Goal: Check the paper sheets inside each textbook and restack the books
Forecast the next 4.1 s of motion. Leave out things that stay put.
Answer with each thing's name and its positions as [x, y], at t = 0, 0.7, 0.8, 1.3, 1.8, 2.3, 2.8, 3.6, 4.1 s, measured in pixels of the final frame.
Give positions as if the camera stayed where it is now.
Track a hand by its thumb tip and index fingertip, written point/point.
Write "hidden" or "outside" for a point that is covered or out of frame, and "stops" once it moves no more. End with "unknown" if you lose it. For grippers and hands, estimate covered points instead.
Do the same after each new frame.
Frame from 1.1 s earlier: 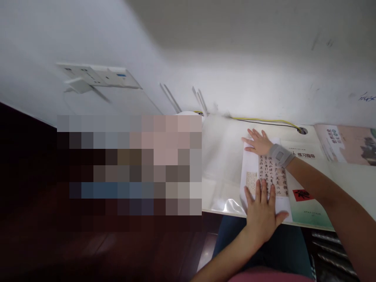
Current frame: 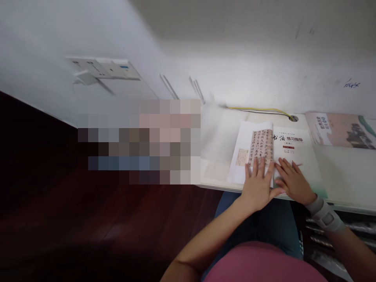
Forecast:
white and green calligraphy textbook: [274, 157] [274, 158] [272, 158] [272, 157] [270, 157] [267, 157] stops
left hand: [283, 189]/[271, 161] [279, 185]/[270, 161] [278, 184]/[266, 160] [277, 192]/[263, 167] [273, 194]/[256, 169] [273, 202]/[255, 174] [269, 209]/[256, 180] [270, 213]/[258, 184] [259, 198]/[253, 182]
right hand: [277, 180]/[275, 164] [280, 179]/[275, 166] [279, 180]/[275, 166] [279, 180]/[275, 166] [279, 179]/[275, 166] [279, 179]/[275, 166] [278, 176]/[274, 165] [231, 146]/[230, 133] [252, 143]/[251, 134]

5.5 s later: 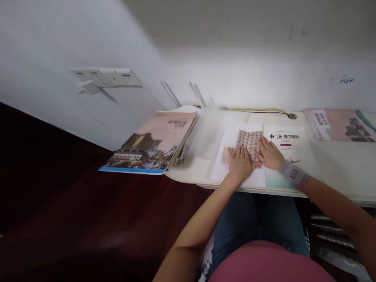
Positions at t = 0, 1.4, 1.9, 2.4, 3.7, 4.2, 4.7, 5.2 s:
white and green calligraphy textbook: [264, 155] [295, 155] [285, 165] [287, 163] [285, 163] [283, 162] stops
left hand: [258, 158]/[247, 149] [288, 154]/[278, 138] [290, 170]/[278, 153] [296, 174]/[293, 155] [293, 170]/[291, 156] [296, 177]/[299, 163] [291, 169]/[288, 151] [319, 130]/[313, 137]
right hand: [255, 152]/[258, 138] [330, 170]/[331, 163] [321, 148]/[318, 145] [315, 130]/[310, 131] [321, 151]/[327, 145] [321, 124]/[323, 128] [315, 161]/[316, 150] [325, 146]/[321, 144]

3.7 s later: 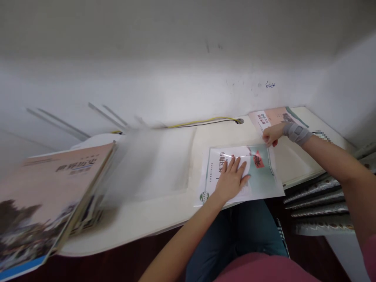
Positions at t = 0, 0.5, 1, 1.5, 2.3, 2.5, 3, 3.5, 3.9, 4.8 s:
left hand: [249, 177]/[245, 163] [253, 183]/[253, 167] [248, 176]/[242, 159] [261, 132]/[259, 139] [260, 140]/[259, 143] [259, 139]/[258, 143] [262, 138]/[260, 143] [247, 156]/[243, 147] [202, 159]/[199, 158] [203, 148]/[203, 145]
right hand: [267, 151]/[271, 144] [262, 126]/[265, 129] [266, 160]/[266, 149] [270, 146]/[267, 145] [268, 146]/[269, 148] [270, 148]/[271, 150] [273, 154]/[273, 156] [252, 175]/[248, 162] [264, 141]/[266, 145] [260, 136]/[259, 135]

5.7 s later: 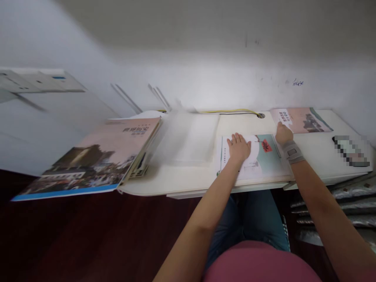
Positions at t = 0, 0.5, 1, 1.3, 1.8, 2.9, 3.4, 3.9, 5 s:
white and green calligraphy textbook: [253, 158] [250, 158] [249, 158] [249, 153] [247, 148] [248, 149] [248, 151] [249, 154] [300, 109]
left hand: [249, 142]/[240, 135] [238, 142]/[233, 135] [234, 141]/[231, 135] [229, 141]/[220, 136] [222, 134]/[213, 126] [221, 135]/[218, 140] [235, 138]/[235, 137] [232, 133]/[229, 130] [272, 120]/[270, 119]
right hand: [274, 130]/[274, 128] [256, 143]/[257, 135] [239, 145]/[237, 139] [256, 142]/[254, 136] [255, 141]/[255, 135] [274, 128]/[278, 136] [258, 144]/[257, 136] [270, 146]/[274, 137] [287, 154]/[285, 147]

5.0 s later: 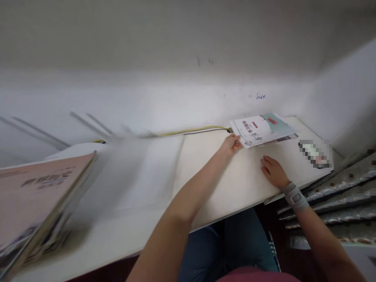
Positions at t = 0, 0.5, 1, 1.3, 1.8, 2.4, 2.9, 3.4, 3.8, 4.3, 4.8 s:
pink history textbook with blue stripe: [34, 208] [34, 208] [34, 208] [34, 208] [34, 208] [34, 208] [34, 208] [34, 208] outside outside outside
clear plastic book cover sheet: hidden hidden [146, 171] [143, 175] [148, 174] [168, 135] [205, 177] [190, 188] stops
right hand: [263, 168]/[261, 161] [264, 166]/[261, 160] [270, 147]/[271, 145] [255, 166]/[251, 162] [221, 189]/[218, 181] [254, 167]/[252, 155] [261, 183]/[251, 175] [247, 188]/[245, 169] [237, 197]/[235, 183] stops

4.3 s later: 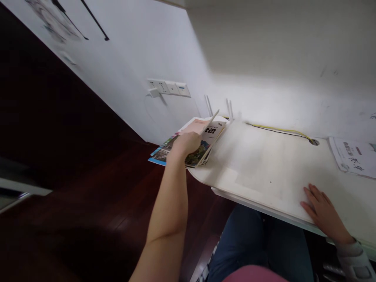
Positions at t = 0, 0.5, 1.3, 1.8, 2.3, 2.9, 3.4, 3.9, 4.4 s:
pink history textbook with blue stripe: [186, 139] [193, 137] [304, 149] [280, 172] [280, 167] [265, 165] [263, 162] [263, 161] [263, 159]
left hand: [201, 138]/[197, 142] [186, 129]/[189, 129] [242, 151]/[245, 149] [264, 168]/[266, 169] [259, 169]/[263, 160] [241, 164]/[241, 155] [242, 162]/[243, 157] [253, 171]/[244, 161] [271, 177]/[270, 165]

